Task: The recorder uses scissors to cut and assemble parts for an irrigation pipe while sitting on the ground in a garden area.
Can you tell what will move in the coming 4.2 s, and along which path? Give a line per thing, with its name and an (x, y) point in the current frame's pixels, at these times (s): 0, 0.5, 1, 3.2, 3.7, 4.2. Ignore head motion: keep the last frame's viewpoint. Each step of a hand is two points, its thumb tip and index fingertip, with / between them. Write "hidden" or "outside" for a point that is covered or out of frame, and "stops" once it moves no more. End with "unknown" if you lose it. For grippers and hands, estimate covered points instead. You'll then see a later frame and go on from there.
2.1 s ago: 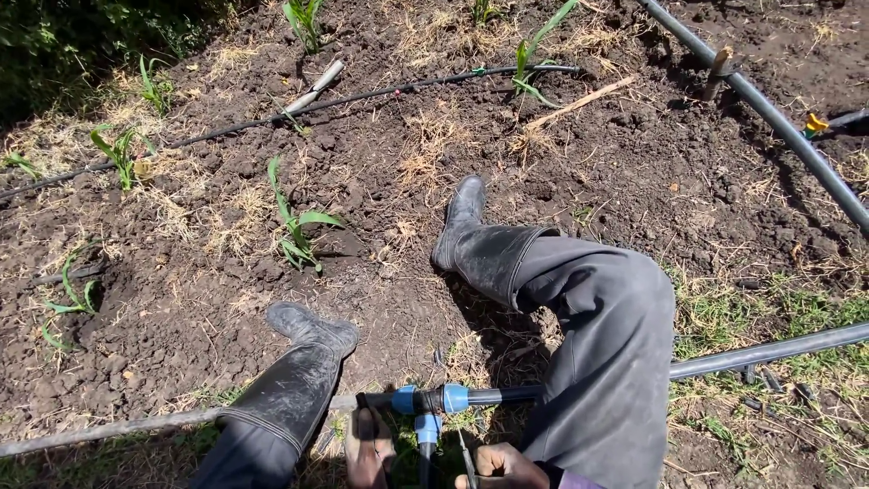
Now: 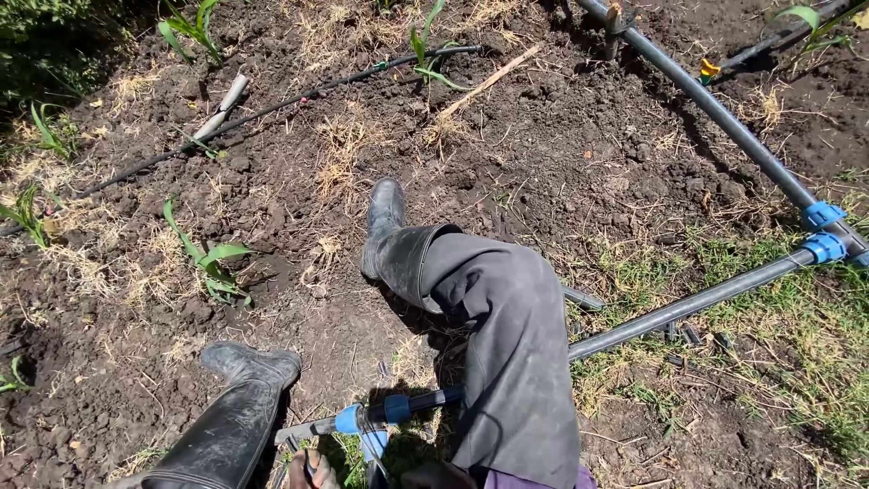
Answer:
black-handled scissors: hidden hidden (419, 488) (411, 446) (444, 436) (435, 439)

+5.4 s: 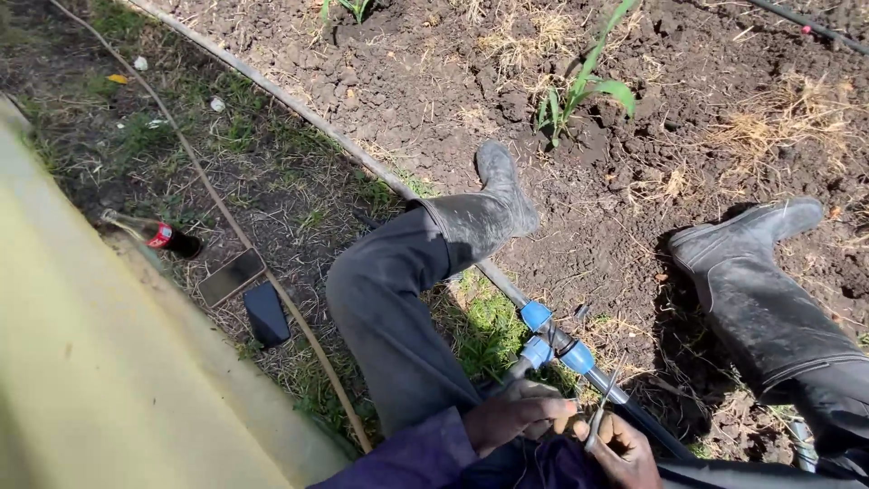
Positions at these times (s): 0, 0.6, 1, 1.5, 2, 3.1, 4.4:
black-handled scissors: (599, 412) (610, 422) (598, 426) (582, 420) (574, 415) (584, 422) (583, 419)
short piece of black tubing: hidden (534, 403) (540, 372) (565, 366) (577, 376) (581, 389) (578, 391)
left hand: (561, 404)/(553, 426) (558, 390)/(577, 400) (557, 353)/(555, 377) (554, 361)/(558, 373) (567, 375)/(570, 378) (569, 396)/(568, 389) (570, 392)/(568, 390)
right hand: (582, 433)/(607, 448) (596, 457)/(611, 467) (575, 455)/(604, 470) (561, 454)/(604, 461) (554, 449)/(604, 455) (577, 471)/(616, 462) (566, 454)/(627, 453)

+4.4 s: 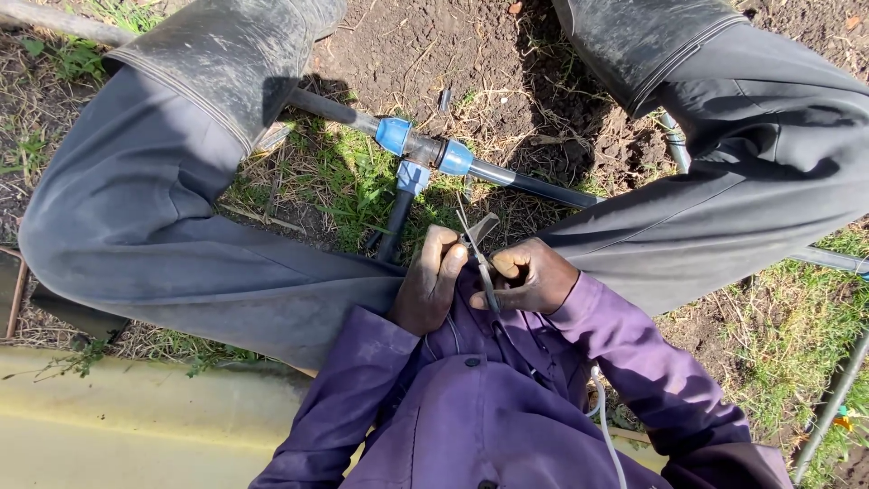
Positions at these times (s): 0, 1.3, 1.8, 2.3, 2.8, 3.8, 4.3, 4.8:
black-handled scissors: (482, 262) (485, 273) (498, 253) (501, 244) (500, 272) (548, 293) (521, 318) (499, 319)
short piece of black tubing: (468, 240) (479, 261) (457, 253) (414, 220) (392, 216) (434, 272) (433, 294) (430, 305)
left hand: (460, 248)/(458, 243) (465, 254)/(467, 264) (447, 240)/(456, 263) (410, 219)/(440, 214) (386, 226)/(423, 197) (436, 284)/(449, 268) (430, 307)/(436, 296) (428, 320)/(427, 300)
right hand: (477, 303)/(530, 276) (491, 322)/(536, 286) (497, 290)/(518, 284) (499, 288)/(503, 287) (494, 323)/(502, 302) (581, 338)/(599, 295) (546, 355)/(556, 308) (541, 356)/(549, 306)

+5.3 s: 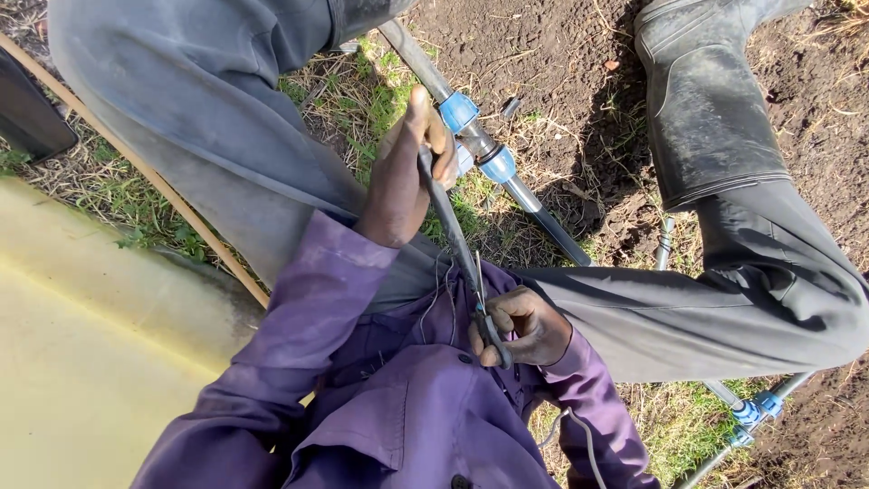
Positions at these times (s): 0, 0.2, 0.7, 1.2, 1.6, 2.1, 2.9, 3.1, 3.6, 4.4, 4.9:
black-handled scissors: (482, 311) (475, 299) (466, 292) (472, 277) (467, 280) (464, 277) (468, 283) (470, 281) (476, 280) (471, 280) (464, 277)
short piece of black tubing: (447, 217) (455, 214) (463, 207) (460, 193) (467, 196) (463, 195) (463, 201) (462, 198) (474, 219) stops
left hand: (409, 101)/(432, 150) (416, 81)/(434, 137) (462, 83)/(464, 136) (437, 85)/(460, 125) (471, 90)/(475, 138) (465, 85)/(473, 135) (463, 94)/(474, 143) (456, 92)/(470, 139) (476, 101)/(490, 146) (477, 118)/(494, 153) (475, 112)/(493, 149)
right hand: (485, 363)/(522, 330) (470, 351)/(507, 319) (453, 337)/(497, 313) (457, 323)/(483, 305) (450, 332)/(462, 301) (449, 315)/(497, 310) (459, 335)/(464, 295) (462, 334)/(462, 291) (464, 321)/(462, 296) (465, 322)/(446, 295) (449, 329)/(444, 298)

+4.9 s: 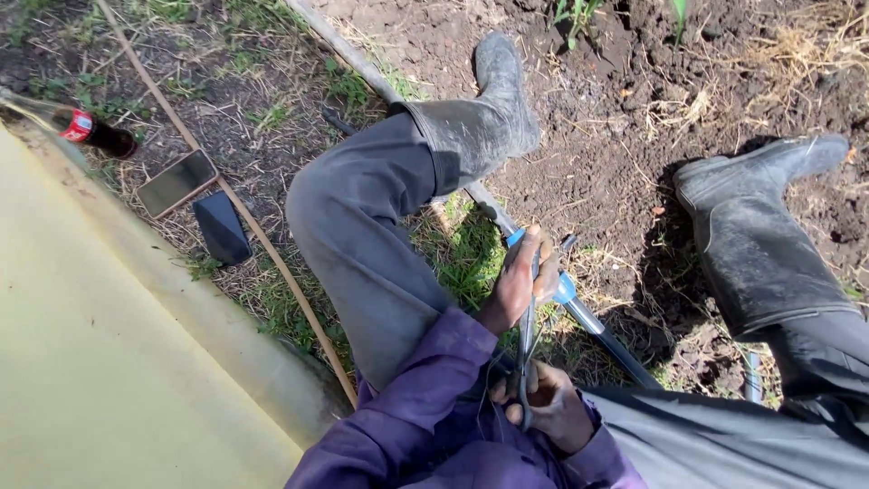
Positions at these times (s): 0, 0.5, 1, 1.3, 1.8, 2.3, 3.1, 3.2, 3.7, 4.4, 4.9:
black-handled scissors: (524, 364) (514, 353) (512, 345) (517, 339) (515, 344) (556, 343) (521, 360) (517, 360) (521, 342) (511, 353) (512, 350)
short piece of black tubing: (530, 307) (523, 290) (517, 278) (527, 270) (523, 274) (567, 267) (520, 242) (522, 243) (531, 248) (522, 266) (523, 274)
left hand: (531, 228)/(546, 255) (519, 219)/(536, 246) (512, 213)/(540, 233) (525, 220)/(555, 234) (521, 219)/(540, 241) (565, 249)/(585, 257) (528, 222)/(528, 227) (532, 226)/(530, 230) (547, 236)/(552, 238) (523, 190)/(546, 207) (527, 198)/(539, 223)
right hand: (511, 410)/(506, 384) (498, 391)/(544, 392) (504, 383)/(545, 393) (506, 379)/(543, 382) (504, 383)/(535, 376) (579, 377)/(540, 356) (515, 407)/(505, 394) (509, 404)/(499, 390) (506, 378)/(540, 374) (497, 394)/(538, 385) (495, 390)/(539, 384)

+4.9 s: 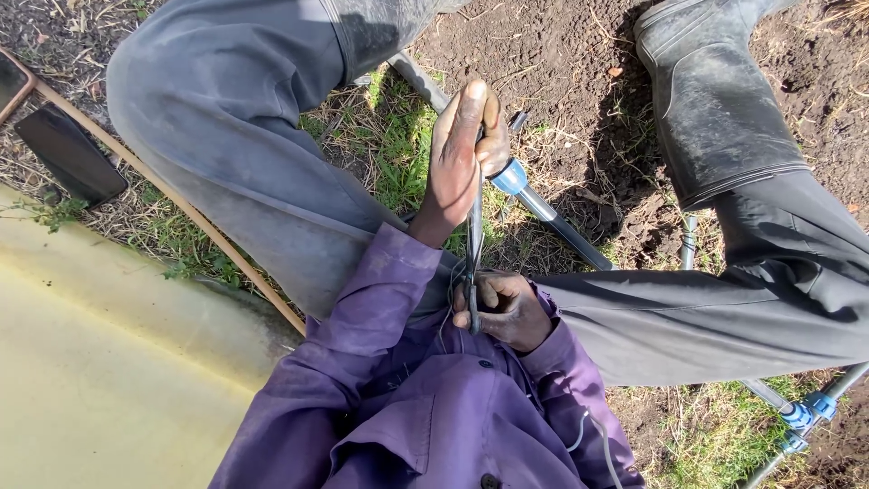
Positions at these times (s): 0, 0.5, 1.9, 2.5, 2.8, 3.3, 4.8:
short piece of black tubing: (475, 193) (459, 188) (478, 198) (479, 210) (487, 213) (472, 206) (501, 164)
left hand: (471, 90)/(489, 124) (439, 77)/(462, 112) (470, 90)/(475, 132) (455, 101)/(460, 137) (457, 118)/(458, 147) (446, 103)/(453, 131) (496, 255)/(506, 218)
right hand: (456, 321)/(501, 307) (464, 306)/(510, 310) (471, 331)/(487, 297) (460, 330)/(492, 296) (460, 324)/(494, 296) (453, 316)/(503, 307) (475, 306)/(511, 293)

